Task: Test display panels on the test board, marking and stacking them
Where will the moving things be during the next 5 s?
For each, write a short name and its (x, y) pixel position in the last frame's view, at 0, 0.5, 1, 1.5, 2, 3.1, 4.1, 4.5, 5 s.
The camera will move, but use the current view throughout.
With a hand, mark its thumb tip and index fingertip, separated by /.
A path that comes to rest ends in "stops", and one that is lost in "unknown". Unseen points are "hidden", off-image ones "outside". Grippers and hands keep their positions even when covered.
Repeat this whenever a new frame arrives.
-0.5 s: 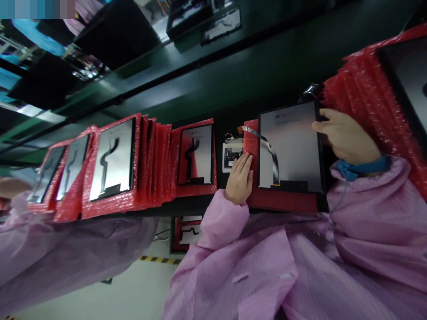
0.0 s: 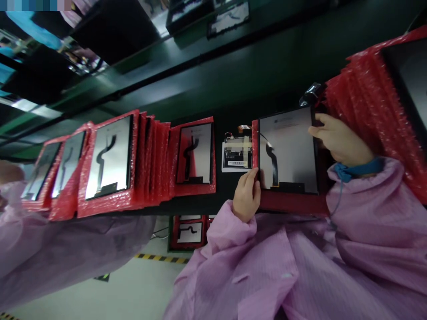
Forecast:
display panel with black flex cable: (288, 151) (286, 156) (285, 153) (285, 154) (285, 157) (290, 150) (194, 148) stops
red bubble-wrap sleeve: (290, 165) (287, 163) (287, 163) (287, 163) (287, 163) (285, 159) (196, 155) stops
small black and silver stamp: (312, 94) (312, 94) (312, 94) (312, 94) (312, 94) (319, 106) (308, 100) (308, 99) (320, 94)
left hand: (256, 181)/(259, 170) (251, 127)/(254, 128) (256, 140)/(256, 146) (256, 139)/(256, 146) (231, 138)/(217, 123) (276, 180)/(264, 168) (187, 166)/(180, 158) (197, 167)/(191, 158) (301, 180)/(311, 172)
right hand: (307, 131)/(301, 125) (263, 134)/(265, 143) (263, 145)/(260, 148) (260, 143)/(263, 147) (283, 118)/(278, 118) (323, 89)/(313, 86) (305, 106)/(312, 82) (303, 109)/(310, 83) (379, 180)/(410, 156)

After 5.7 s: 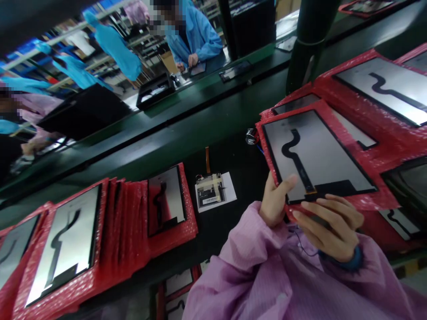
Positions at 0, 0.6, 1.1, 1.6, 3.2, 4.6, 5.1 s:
display panel with black flex cable: (308, 155) (243, 181) (246, 176) stops
red bubble-wrap sleeve: (314, 160) (246, 186) (250, 179) stops
blue marker pen: (266, 156) (263, 153) (278, 189) (279, 209) (373, 144) (251, 185) (249, 164)
left hand: (299, 174)/(288, 168) (245, 198)/(238, 190) (247, 204)/(239, 193) (260, 234)/(259, 256) (241, 211)/(243, 207) (254, 213)/(241, 189) (212, 166)/(206, 157)
right hand: (300, 213)/(296, 216) (274, 166)/(270, 162) (262, 195)/(268, 195) (273, 214)/(277, 228) (363, 132)/(372, 139) (243, 193)/(241, 201) (237, 175)/(236, 160)

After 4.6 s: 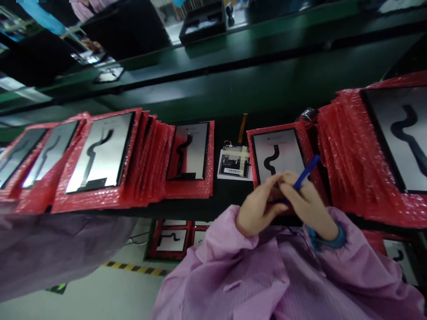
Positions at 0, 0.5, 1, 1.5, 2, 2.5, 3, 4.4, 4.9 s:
blue marker pen: (302, 178) (314, 152) stops
orange test ribbon cable: (243, 128) (243, 125) (229, 122) (236, 125) (247, 141) (256, 153) (257, 155) (244, 140) (244, 140)
left hand: (287, 207)/(279, 176) (245, 137)/(241, 126) (241, 127)/(241, 124) (237, 127)/(244, 133) (252, 138)/(251, 147) (256, 151)/(254, 158) (258, 152)/(256, 160) (245, 175)/(246, 167) (246, 177)/(248, 166)
right hand: (281, 181)/(272, 187) (275, 158)/(278, 141) (266, 172)/(269, 146) (263, 171)/(263, 148) (272, 148)/(265, 163) (263, 156)/(266, 163) (263, 157)/(266, 163) (270, 150)/(265, 146) (290, 161)/(292, 152)

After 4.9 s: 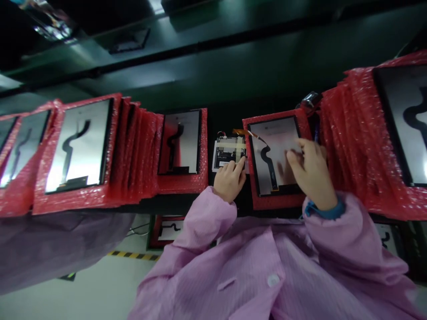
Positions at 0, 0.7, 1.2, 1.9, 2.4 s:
display panel with black flex cable: (277, 156) (272, 155) (231, 159) (252, 141) (254, 144)
left hand: (243, 170)/(245, 158) (240, 162)/(246, 159) (219, 152)/(225, 139) (218, 141)/(237, 137) (220, 153)/(232, 141)
right hand: (289, 154)/(292, 143) (299, 188)/(300, 155) (241, 206)/(238, 168) (264, 177)/(280, 142) (237, 158)/(238, 126)

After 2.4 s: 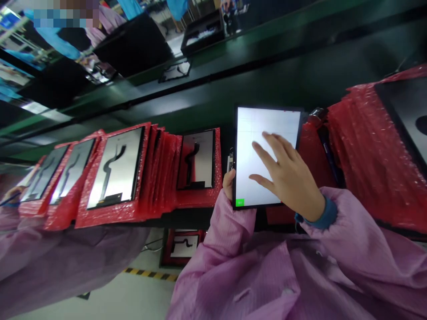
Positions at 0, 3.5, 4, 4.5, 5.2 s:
display panel with black flex cable: (266, 157) (253, 148) (255, 148) (261, 151) (284, 163)
left hand: (234, 167)/(245, 156) (226, 164)/(239, 155) (230, 167)/(239, 154) (230, 159)/(252, 149) (249, 180)/(246, 171)

